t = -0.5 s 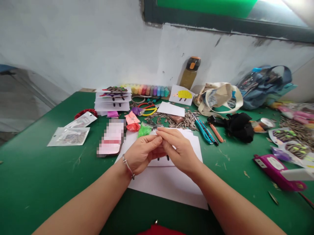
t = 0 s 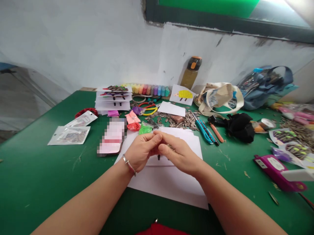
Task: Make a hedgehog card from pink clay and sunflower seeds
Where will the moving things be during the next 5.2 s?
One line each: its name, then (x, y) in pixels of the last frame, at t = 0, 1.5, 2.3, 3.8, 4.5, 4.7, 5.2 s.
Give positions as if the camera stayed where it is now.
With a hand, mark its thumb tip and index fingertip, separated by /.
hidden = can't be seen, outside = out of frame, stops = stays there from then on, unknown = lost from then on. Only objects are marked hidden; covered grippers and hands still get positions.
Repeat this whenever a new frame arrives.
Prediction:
left hand: (163, 135)/(167, 142) (166, 137)/(172, 149) (163, 135)/(172, 146) (164, 136)/(165, 142) (156, 129)/(165, 132) (154, 126)/(170, 128) (141, 120)/(166, 125)
right hand: (160, 147)/(152, 134) (160, 146)/(157, 151) (165, 139)/(162, 151) (165, 145)/(157, 135) (156, 150)/(152, 131) (154, 151)/(156, 126) (150, 157)/(155, 128)

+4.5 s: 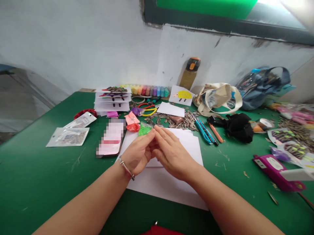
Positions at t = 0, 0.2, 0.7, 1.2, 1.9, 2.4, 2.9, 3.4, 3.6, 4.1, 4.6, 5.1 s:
small piece of green clay: hidden hidden hidden hidden hidden hidden hidden hidden hidden (171, 132) (163, 141) hidden
left hand: (156, 130)/(165, 133) (153, 127)/(170, 129) (140, 121)/(165, 125) (134, 119)/(164, 125) (128, 118)/(155, 120) (132, 119)/(156, 119) (133, 119)/(156, 118) (130, 118)/(152, 117) (129, 117)/(151, 116) (140, 120)/(156, 121) (158, 144)/(159, 141) (158, 148)/(159, 153)
right hand: (155, 151)/(152, 132) (154, 152)/(155, 127) (149, 158)/(154, 129) (149, 159)/(153, 129) (145, 168)/(144, 138) (148, 163)/(148, 135) (153, 157)/(152, 131) (156, 153)/(151, 135) (161, 146)/(149, 141) (173, 135)/(167, 130) (168, 142)/(162, 142) (167, 145)/(162, 147)

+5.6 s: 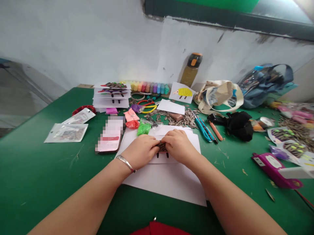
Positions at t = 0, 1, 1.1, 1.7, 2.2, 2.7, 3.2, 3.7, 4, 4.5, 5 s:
plastic bag of green clay: (143, 129) (143, 129) (143, 129) (143, 129) (145, 128) (146, 129) (150, 127) (164, 132) (159, 133) stops
left hand: (159, 148)/(159, 152) (159, 149)/(158, 152) (159, 149)/(158, 151) (159, 148)/(158, 152) (146, 130)/(146, 124) (146, 134)/(147, 127) (144, 130)/(150, 126) (161, 140)/(163, 125) (162, 137)/(161, 126) (161, 136)/(161, 126) (160, 135)/(159, 126)
right hand: (167, 143)/(162, 145) (168, 143)/(163, 146) (169, 143)/(164, 146) (171, 143)/(164, 146) (178, 134)/(171, 134) (176, 135)/(169, 137) (174, 134)/(168, 134) (172, 128)/(164, 129) (171, 132)/(165, 135) (171, 133)/(169, 131) (168, 141)/(160, 136)

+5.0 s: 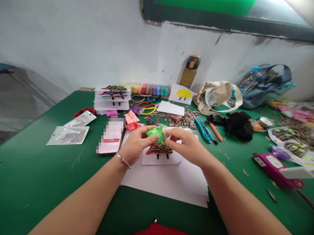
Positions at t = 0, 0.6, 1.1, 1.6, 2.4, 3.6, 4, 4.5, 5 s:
right hand: (168, 142)/(160, 137) (164, 140)/(160, 135) (164, 142)/(167, 141) (167, 141)/(164, 141) (167, 140)/(167, 140) (169, 143)/(176, 142) (176, 128)/(179, 130) (173, 130)/(171, 130) (170, 138)/(167, 136)

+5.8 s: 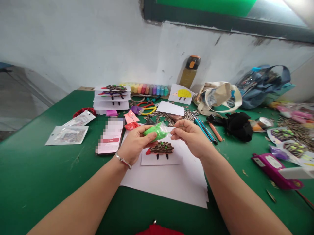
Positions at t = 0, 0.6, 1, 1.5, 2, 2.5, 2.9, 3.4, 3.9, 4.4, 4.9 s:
plastic bag of green clay: (156, 132) (159, 136) (159, 139) (160, 139) (167, 123) (170, 121) stops
left hand: (160, 133)/(158, 128) (163, 139)/(161, 131) (165, 142)/(164, 135) (165, 142)/(163, 134) (152, 126)/(150, 122) (149, 125)/(153, 132) (155, 129)/(161, 135) (165, 135)/(165, 137) (155, 129)/(156, 141) (159, 132)/(161, 141) (157, 131)/(161, 142)
right hand: (175, 129)/(175, 127) (170, 138)/(171, 143) (166, 141)/(170, 148) (167, 141)/(171, 149) (174, 124)/(176, 131) (180, 121)/(178, 120) (158, 137)/(150, 123) (160, 142)/(157, 128) (155, 144)/(149, 135) (155, 143)/(150, 134) (155, 142)/(150, 137)

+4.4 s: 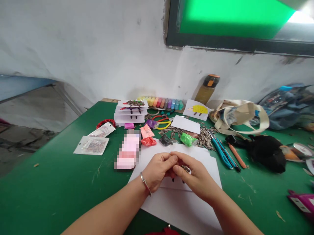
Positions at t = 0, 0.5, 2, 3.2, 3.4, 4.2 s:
small piece of green clay: hidden hidden hidden (177, 165) (179, 163) (186, 155)
left hand: (180, 156)/(182, 165) (179, 155)/(181, 166) (177, 154)/(190, 167) (173, 149)/(187, 160) (176, 153)/(189, 163) (166, 142)/(171, 143)
right hand: (175, 166)/(169, 155) (176, 166)/(170, 159) (177, 167)/(171, 165) (178, 167)/(171, 154) (179, 162)/(175, 154) (189, 158)/(184, 156)

